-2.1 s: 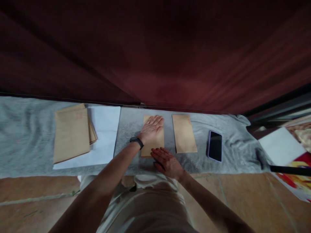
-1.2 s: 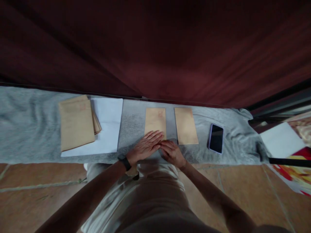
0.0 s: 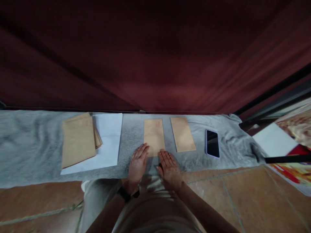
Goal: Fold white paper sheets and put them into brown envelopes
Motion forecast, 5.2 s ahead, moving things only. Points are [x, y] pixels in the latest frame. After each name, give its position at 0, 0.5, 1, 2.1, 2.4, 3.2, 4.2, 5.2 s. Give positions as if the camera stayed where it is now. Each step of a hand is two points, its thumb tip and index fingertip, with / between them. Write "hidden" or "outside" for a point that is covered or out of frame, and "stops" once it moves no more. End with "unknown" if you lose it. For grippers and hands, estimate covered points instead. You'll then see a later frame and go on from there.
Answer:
left hand: [147, 155]/[150, 147] [148, 154]/[145, 143] [152, 151]/[148, 143] [151, 154]/[148, 148] [150, 151]/[148, 145] [161, 131]/[161, 122] [161, 146]/[165, 139] [159, 171]/[162, 165]
right hand: [157, 167]/[158, 153] [157, 163]/[159, 152] [155, 160]/[158, 151] [160, 160]/[155, 157] [156, 167]/[153, 155] [156, 167]/[153, 153] [161, 167]/[154, 162] [155, 162]/[151, 154]

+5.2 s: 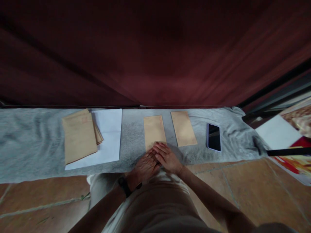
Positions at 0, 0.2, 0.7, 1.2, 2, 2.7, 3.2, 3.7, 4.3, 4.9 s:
left hand: [161, 165]/[163, 159] [161, 166]/[162, 157] [163, 167]/[164, 153] [162, 167]/[160, 151] [147, 147]/[146, 137] [159, 137]/[158, 128] [163, 129]/[162, 121] [162, 133]/[163, 124] [160, 155]/[160, 142] [155, 162]/[157, 150]
right hand: [156, 156]/[152, 149] [152, 151]/[148, 144] [151, 128]/[154, 120] [153, 134]/[158, 124] [157, 145]/[163, 135] [157, 149]/[159, 138] [157, 149]/[158, 139] [159, 158]/[155, 148] [160, 161]/[156, 151] [159, 163]/[157, 151]

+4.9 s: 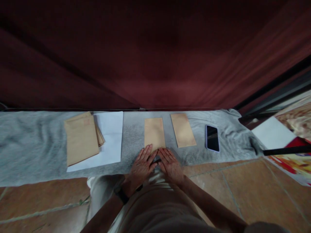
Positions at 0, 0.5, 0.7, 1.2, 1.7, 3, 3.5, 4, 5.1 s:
left hand: [156, 164]/[157, 151] [154, 166]/[155, 153] [154, 167]/[156, 154] [154, 167]/[156, 154] [154, 166]/[156, 154] [152, 154]/[153, 145] [153, 148]/[152, 149] [159, 160]/[159, 152] [158, 143]/[159, 133]
right hand: [160, 164]/[158, 152] [164, 162]/[162, 152] [161, 157]/[159, 148] [159, 136]/[160, 128] [157, 134]/[160, 126] [165, 144]/[163, 141] [159, 148]/[157, 142] [165, 148]/[162, 141] [158, 164]/[156, 152]

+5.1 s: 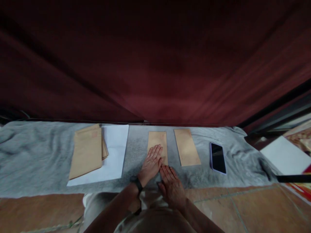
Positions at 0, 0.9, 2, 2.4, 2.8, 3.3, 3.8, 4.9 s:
left hand: [161, 159]/[162, 148] [160, 158]/[161, 148] [154, 181]/[153, 167] [149, 175]/[150, 164] [150, 167]/[147, 157] [162, 168]/[157, 155] [164, 168]/[157, 156] [157, 174]/[164, 165]
right hand: [160, 183]/[159, 169] [161, 182]/[158, 169] [161, 181]/[162, 167] [163, 181]/[162, 168] [162, 180]/[162, 167] [167, 171]/[163, 161] [168, 169]/[167, 167] [168, 173]/[165, 171]

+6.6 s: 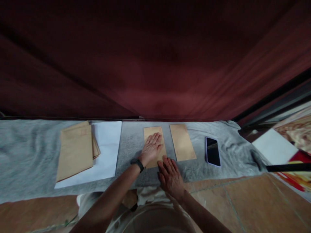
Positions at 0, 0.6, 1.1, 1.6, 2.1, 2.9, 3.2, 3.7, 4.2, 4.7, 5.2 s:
left hand: [161, 146]/[161, 137] [163, 143]/[164, 135] [159, 168]/[162, 157] [145, 170]/[155, 160] [150, 169]/[155, 161] [146, 162]/[147, 154] [145, 162]/[148, 154] [148, 169]/[154, 160] [145, 171]/[154, 163] [156, 158]/[158, 149] [165, 141]/[164, 132]
right hand: [161, 174]/[158, 162] [162, 174]/[158, 162] [164, 173]/[159, 162] [166, 169]/[162, 158] [162, 165]/[159, 155] [155, 141]/[154, 133] [153, 140]/[155, 132] [157, 145]/[155, 138] [157, 161]/[156, 151] [157, 174]/[156, 161] [158, 177]/[157, 163]

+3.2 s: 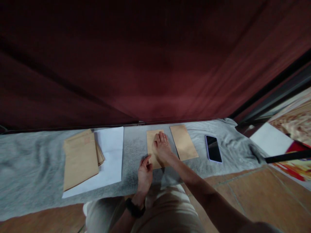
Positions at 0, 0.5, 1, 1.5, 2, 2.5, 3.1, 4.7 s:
left hand: [149, 165]/[151, 156] [153, 171]/[158, 162] [150, 174]/[157, 165] [159, 159]/[161, 151] [166, 143]/[165, 134] [166, 149]/[167, 140] [165, 182]/[166, 168] [167, 182]/[163, 167]
right hand: [155, 142]/[157, 135] [159, 147]/[157, 140] [161, 163]/[159, 153] [162, 175]/[160, 163] [163, 178]/[161, 164] [164, 179]/[162, 165] [169, 180]/[165, 167] unknown

